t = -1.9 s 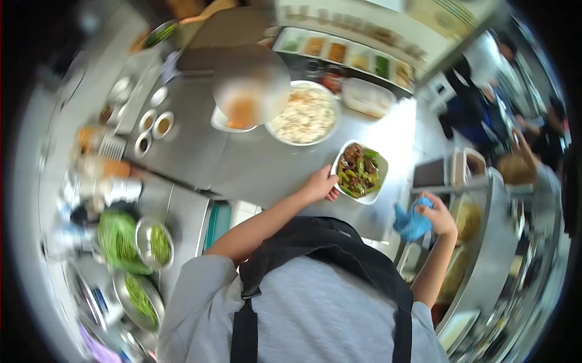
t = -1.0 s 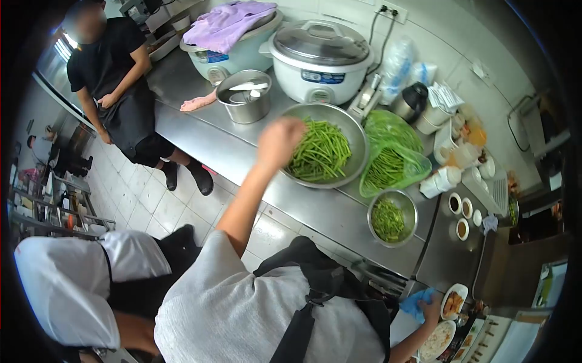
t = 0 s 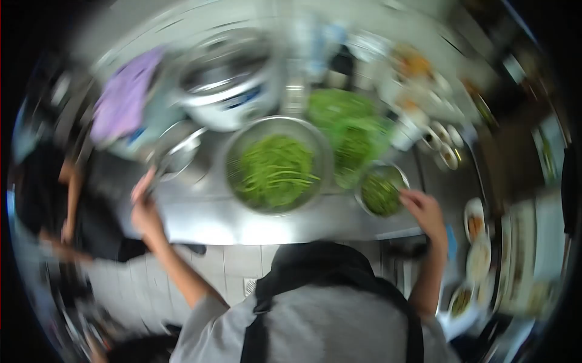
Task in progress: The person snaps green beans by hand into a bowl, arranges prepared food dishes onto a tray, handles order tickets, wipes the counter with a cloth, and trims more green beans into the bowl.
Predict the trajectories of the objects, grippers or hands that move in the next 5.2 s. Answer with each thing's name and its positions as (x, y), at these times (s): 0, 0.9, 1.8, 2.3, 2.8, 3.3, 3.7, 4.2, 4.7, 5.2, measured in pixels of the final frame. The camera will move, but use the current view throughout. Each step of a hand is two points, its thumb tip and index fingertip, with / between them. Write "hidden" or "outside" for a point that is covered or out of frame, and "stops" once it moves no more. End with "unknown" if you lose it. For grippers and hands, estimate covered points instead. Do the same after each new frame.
metal tongs: (157, 172) (481, 314) (472, 322) (480, 317) (475, 310) (465, 329) (465, 327) (467, 324) (467, 287) (184, 186)
left hand: (150, 198)/(145, 184) (437, 310)/(443, 307) (444, 315)/(450, 313) (442, 316)/(447, 313) (442, 315)/(447, 312) (439, 319)/(444, 317) (438, 321)/(443, 319) (438, 320)/(443, 318) (450, 298)/(447, 296) (182, 179)/(186, 174)
right hand: (404, 201)/(402, 192) (470, 324)/(469, 322) (464, 334)/(462, 332) (473, 329)/(475, 325) (470, 320)/(472, 314) (458, 340)/(462, 334) (458, 338)/(460, 332) (458, 337)/(460, 333) (439, 301)/(457, 287) (388, 272)/(386, 252)

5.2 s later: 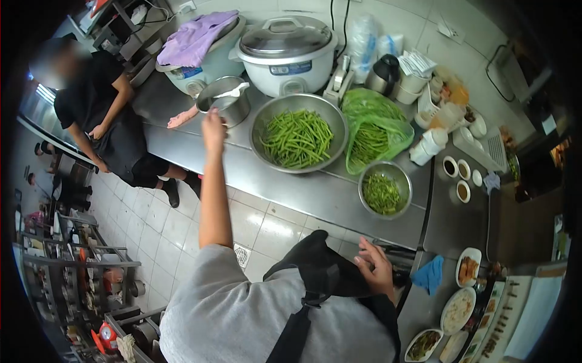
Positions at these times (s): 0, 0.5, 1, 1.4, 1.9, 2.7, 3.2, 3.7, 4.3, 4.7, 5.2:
squeeze bottle wrapped in white paper: (429, 146) (429, 146) (435, 148) (457, 276) outside (456, 313) (439, 161) (423, 146) stops
small metal spoon: hidden hidden hidden hidden hidden hidden (485, 312) (481, 319) (479, 331) (441, 361) outside
left hand: (216, 108)/(221, 108) (276, 32)/(268, 27) (442, 157)/(449, 121) (460, 299)/(502, 259) (427, 277)/(435, 274) (446, 331)/(458, 314) (446, 175)/(442, 153) (425, 158)/(416, 143) (476, 219)/(474, 207) (435, 324)/(443, 312) (420, 331)/(430, 319)
right hand: (358, 259)/(363, 238) (364, 213)/(369, 204) (404, 230)/(404, 236) (451, 280)/(479, 287) outside (452, 325)/(474, 321) (483, 315)/(483, 317) (481, 328)/(481, 323) (474, 345)/(476, 340) outside outside

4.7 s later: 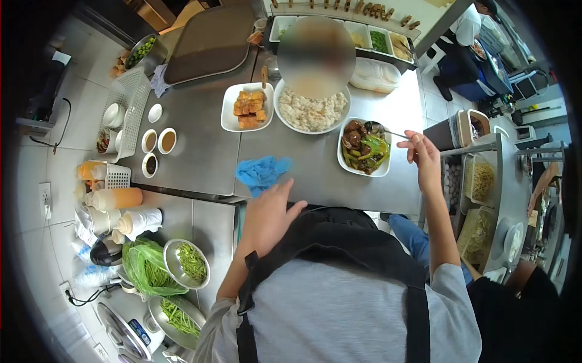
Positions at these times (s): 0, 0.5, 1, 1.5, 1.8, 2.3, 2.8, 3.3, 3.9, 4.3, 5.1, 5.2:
white bowl of beef and green peppers: (365, 146) (365, 146) (365, 146) (365, 146) (365, 146) (365, 149) (364, 151) (367, 154) (367, 154) (367, 154) stops
blue cloth: (262, 172) (262, 172) (262, 172) (274, 167) (439, 101) (405, 122) (413, 119) (406, 126) (401, 131) (415, 130) (413, 133) (403, 133)
small metal spoon: (387, 131) (392, 140) (327, 45) hidden hidden hidden hidden hidden hidden hidden hidden hidden
left hand: (304, 205)/(290, 183) (318, 222)/(304, 199) (283, 223)/(264, 206) (270, 164)/(264, 155) (406, 147)/(409, 128) (362, 118)/(359, 116) (355, 120)/(356, 119) (370, 120)/(368, 118) (380, 116)/(378, 115) (368, 125)/(365, 122) (360, 126)/(358, 125) (353, 131)/(351, 130)
right hand: (414, 135)/(404, 132) (415, 148)/(410, 144) (334, 39)/(328, 37) (327, 144)/(321, 126) (458, 108)/(446, 96) (404, 124)/(406, 122) (370, 123)/(370, 120) (410, 124)/(410, 123) (405, 127)/(404, 121) (382, 129)/(380, 123) (386, 134)/(389, 131) (399, 142)/(402, 140)

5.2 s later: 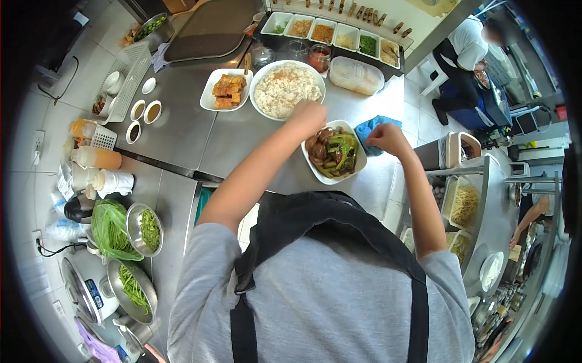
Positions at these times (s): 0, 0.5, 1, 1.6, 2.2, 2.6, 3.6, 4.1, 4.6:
white bowl of beef and green peppers: (334, 152) (332, 159) (330, 155) (326, 152) (325, 151) (325, 153) (324, 146) (169, 94) (183, 32)
blue cloth: (375, 132) (378, 133) (376, 144) (384, 141) (379, 147) (378, 146) (279, 155) (344, 155) (344, 155)
left hand: (322, 123)/(320, 122) (322, 129)/(319, 128) (302, 152)/(302, 144) (299, 154)/(302, 145) (298, 157)/(299, 149) (298, 158)/(298, 152) (290, 169)/(295, 149) (159, 122)/(163, 117) (181, 41)/(181, 45)
right hand: (369, 140)/(372, 139) (363, 149)/(368, 151) (376, 157)/(380, 157) (347, 135)/(347, 129) (374, 157)/(380, 151) (362, 164)/(368, 158) (336, 141)/(314, 140) (334, 105)/(342, 106) (229, 101)/(231, 109)

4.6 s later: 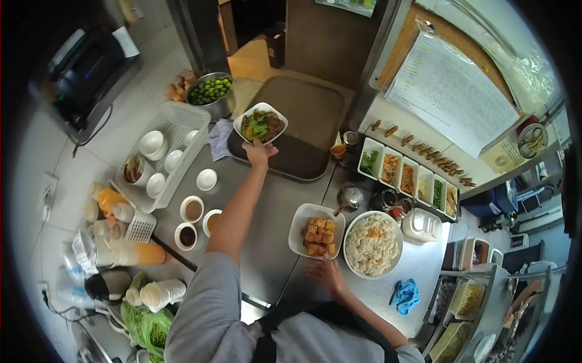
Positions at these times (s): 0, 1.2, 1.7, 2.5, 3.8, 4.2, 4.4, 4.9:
white bowl of beef and green peppers: (261, 125) (243, 143) stops
white square dish of fried pieces: (316, 232) (309, 138) (306, 114) stops
large round bowl of fried rice: (373, 244) (373, 244) (373, 244) (371, 244) (292, 166) stops
white paper order ticket: hidden hidden hidden hidden hidden (59, 234) (58, 245) (84, 246)
left hand: (256, 136)/(253, 139) (265, 177)/(255, 173) (334, 164)/(336, 155) (318, 200)/(325, 189) unknown
right hand: (326, 255)/(319, 254) (322, 153)/(319, 148) (325, 129)/(320, 129) (388, 265)/(380, 259) (314, 253)/(318, 255) (343, 204)/(356, 186) (342, 203)/(356, 185) (320, 242)/(330, 225)

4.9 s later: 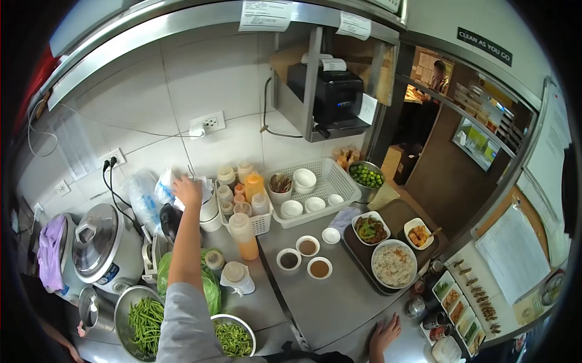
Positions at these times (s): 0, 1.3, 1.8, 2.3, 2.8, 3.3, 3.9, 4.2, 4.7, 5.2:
white paper order ticket: hidden hidden (407, 138) (386, 194) (279, 14) (255, 9) hidden hidden hidden hidden
white paper order ticket: (333, 64) (334, 63) (378, 95) (401, 282) (371, 317) outside outside hidden hidden hidden
white paper order ticket: hidden hidden (369, 77) (379, 291) (357, 321) (274, 360) hidden hidden hidden hidden
left hand: (196, 182)/(185, 176) (358, 80)/(347, 68) (384, 136)/(400, 117) (338, 194)/(345, 188) (278, 16)/outside outside unknown
right hand: (382, 323)/(396, 315) (381, 322)/(391, 321) (389, 309)/(389, 303) (409, 290)/(406, 284) (372, 328)/(370, 318) outside unknown

